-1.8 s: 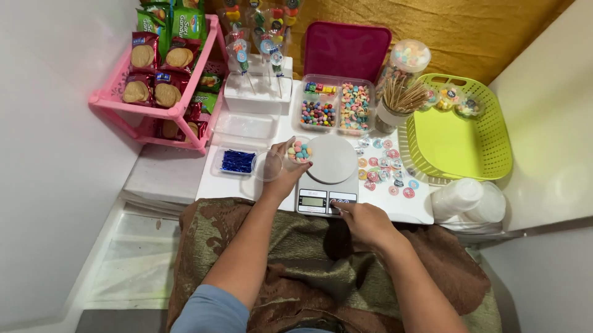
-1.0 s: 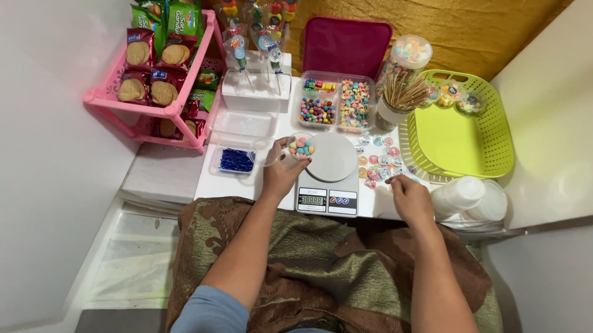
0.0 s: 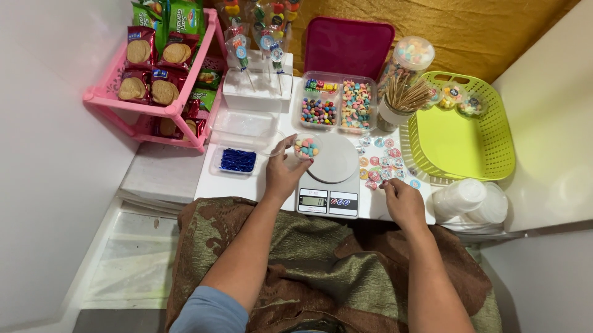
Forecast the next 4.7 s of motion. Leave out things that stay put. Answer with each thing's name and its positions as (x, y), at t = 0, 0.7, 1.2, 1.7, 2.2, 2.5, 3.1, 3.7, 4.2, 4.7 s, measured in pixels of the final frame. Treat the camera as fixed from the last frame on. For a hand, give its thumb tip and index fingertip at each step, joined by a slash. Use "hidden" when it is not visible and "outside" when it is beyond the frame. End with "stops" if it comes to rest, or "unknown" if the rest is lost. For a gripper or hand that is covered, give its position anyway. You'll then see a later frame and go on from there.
clear lidded cup of pastel candies: (307, 148) (331, 156) stops
left hand: (311, 163)/(294, 137) (331, 170)/(320, 146) (312, 162)/(294, 151) (263, 151)/(278, 152) (265, 150)/(278, 151) (267, 149)/(279, 151) (271, 147)/(282, 149) stops
right hand: (388, 185)/(385, 188) (386, 185)/(382, 187) (387, 183)/(382, 186) (394, 181)/(383, 189) (394, 181)/(383, 189) (405, 173)/(390, 182) (393, 131)/(388, 125) (376, 167)/(385, 151) (376, 169)/(376, 157) (373, 170)/(376, 157)

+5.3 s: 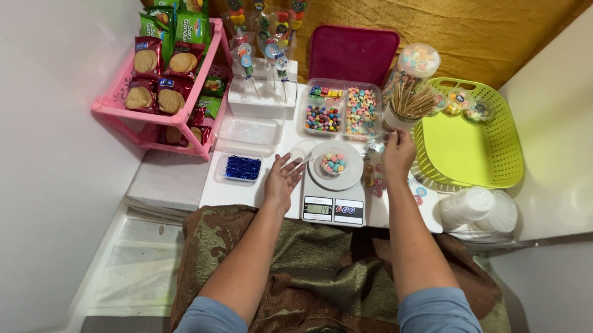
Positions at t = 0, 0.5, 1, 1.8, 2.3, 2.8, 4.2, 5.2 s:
clear plastic spoon: hidden hidden hidden (364, 164) (373, 156) (368, 160) (365, 160) (356, 170)
left hand: (277, 155)/(290, 154) (278, 155)/(291, 154) (278, 154)/(291, 154) (280, 155)/(292, 155) (277, 155)/(288, 155) (279, 154)/(289, 154) (272, 155)/(285, 154) (292, 156)/(288, 148)
right hand: (394, 132)/(389, 129) (400, 139)/(391, 133) (400, 143)/(392, 136) (392, 166)/(377, 167) (405, 169)/(386, 170) (394, 169)/(382, 168) (393, 169)/(378, 171) (381, 170)/(368, 175)

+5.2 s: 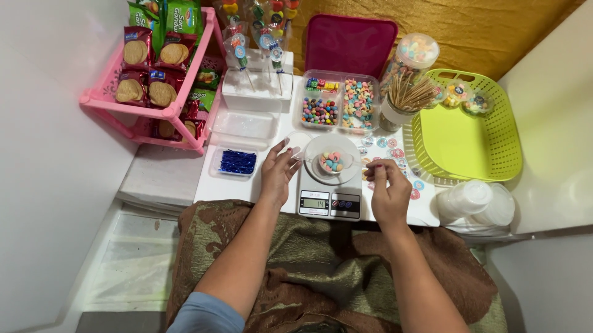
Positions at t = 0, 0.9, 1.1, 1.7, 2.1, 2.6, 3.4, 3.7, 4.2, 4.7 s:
clear plastic spoon: (355, 164) (367, 154) (372, 148) (370, 146) (368, 144) (352, 164) (354, 166) (365, 161) (370, 160) (371, 159)
left hand: (289, 150)/(285, 141) (276, 149)/(285, 149) (272, 149)/(282, 148) (271, 149)/(281, 148) (277, 150)/(283, 148) (290, 161)/(283, 147) (286, 156)/(284, 148) (280, 152)/(285, 149) stops
right hand: (380, 164)/(367, 169) (418, 157)/(404, 156) (420, 148)/(408, 145) (395, 130)/(385, 121) (403, 140)/(386, 139) (370, 157)/(358, 166) (374, 160)/(361, 170) (390, 156)/(376, 166) (401, 154)/(384, 164) (403, 153)/(386, 162)

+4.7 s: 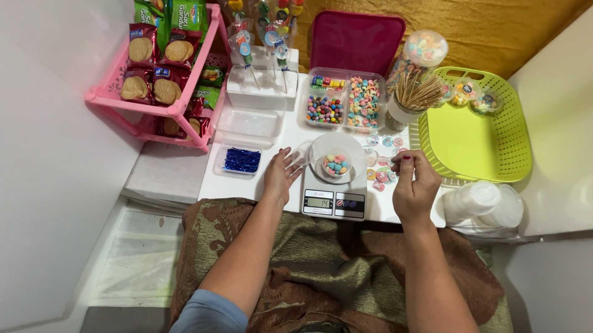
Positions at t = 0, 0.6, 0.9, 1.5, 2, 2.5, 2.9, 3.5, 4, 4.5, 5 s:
left hand: (281, 149)/(289, 149) (281, 150)/(290, 149) (281, 150)/(290, 149) (281, 150)/(290, 149) (282, 152)/(290, 149) (281, 151)/(290, 149) (282, 148)/(292, 143) (325, 168)/(323, 147) (326, 166)/(327, 154) (335, 172)/(330, 151) (338, 181)/(337, 159)
right hand: (408, 153)/(390, 163) (401, 148)/(392, 134) (385, 143)/(386, 128) (347, 197)/(360, 150) (343, 203)/(361, 154) (342, 201)/(359, 155) (334, 184)/(346, 156) (338, 181)/(357, 152) (362, 168)/(358, 151) (358, 171)/(359, 156) (361, 170)/(358, 160)

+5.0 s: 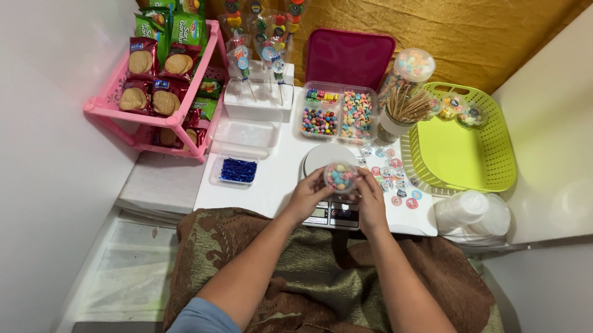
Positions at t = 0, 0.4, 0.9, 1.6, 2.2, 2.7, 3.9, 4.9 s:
clear lidded cup of pastel candies: (341, 178) (341, 186) (334, 190) (337, 197) (336, 196) (332, 193) (342, 193) (339, 189)
left hand: (334, 188)/(332, 167) (324, 179)/(337, 179) (319, 176)/(333, 184) (329, 182)/(339, 189) (328, 179)/(336, 185) (323, 176)/(334, 178) (339, 184)/(344, 179) (327, 179)/(340, 176)
right hand: (356, 178)/(353, 168) (362, 176)/(349, 177) (354, 181)/(342, 184) (348, 180)/(344, 181) (348, 180)/(341, 178) (348, 184)/(342, 178) (363, 182)/(348, 187) (357, 182)/(345, 180)

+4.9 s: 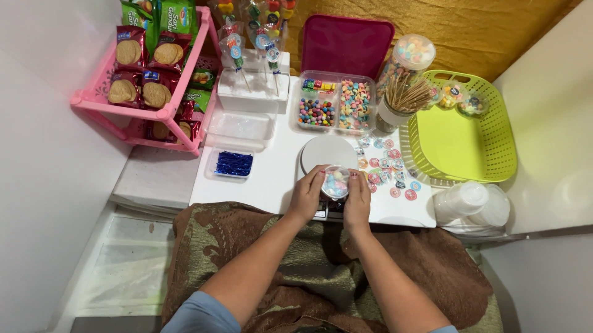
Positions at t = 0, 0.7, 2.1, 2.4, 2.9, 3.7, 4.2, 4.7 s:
clear lidded cup of pastel candies: (335, 182) (329, 163) stops
left hand: (323, 173)/(336, 169) (322, 167)/(316, 156) stops
right hand: (354, 175)/(342, 173) (402, 175)/(397, 168) (432, 180)/(423, 165) (407, 185)/(415, 174) (409, 187)/(416, 173) (411, 183)/(412, 170) (411, 180)/(413, 178) (410, 180)/(411, 179)

